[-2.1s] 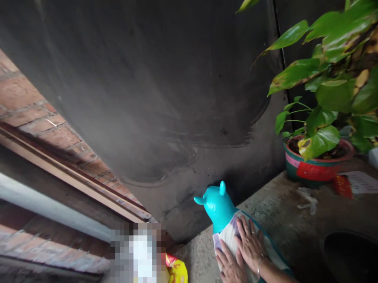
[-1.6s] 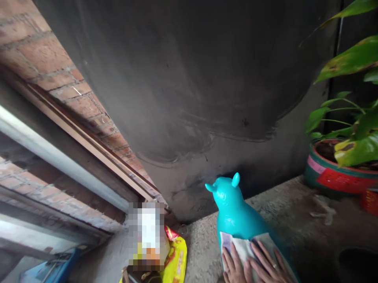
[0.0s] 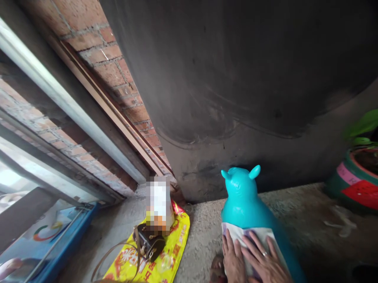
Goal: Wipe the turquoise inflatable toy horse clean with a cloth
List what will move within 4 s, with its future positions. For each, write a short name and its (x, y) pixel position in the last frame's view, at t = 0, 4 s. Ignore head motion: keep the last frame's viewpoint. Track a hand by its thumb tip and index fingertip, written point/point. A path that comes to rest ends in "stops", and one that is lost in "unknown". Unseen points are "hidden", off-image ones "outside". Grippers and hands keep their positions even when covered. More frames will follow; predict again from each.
white and purple cloth: (250, 248) (253, 222)
left hand: (234, 243)/(225, 233) (257, 221)/(242, 210)
right hand: (256, 273)/(239, 247) (261, 214)/(261, 201)

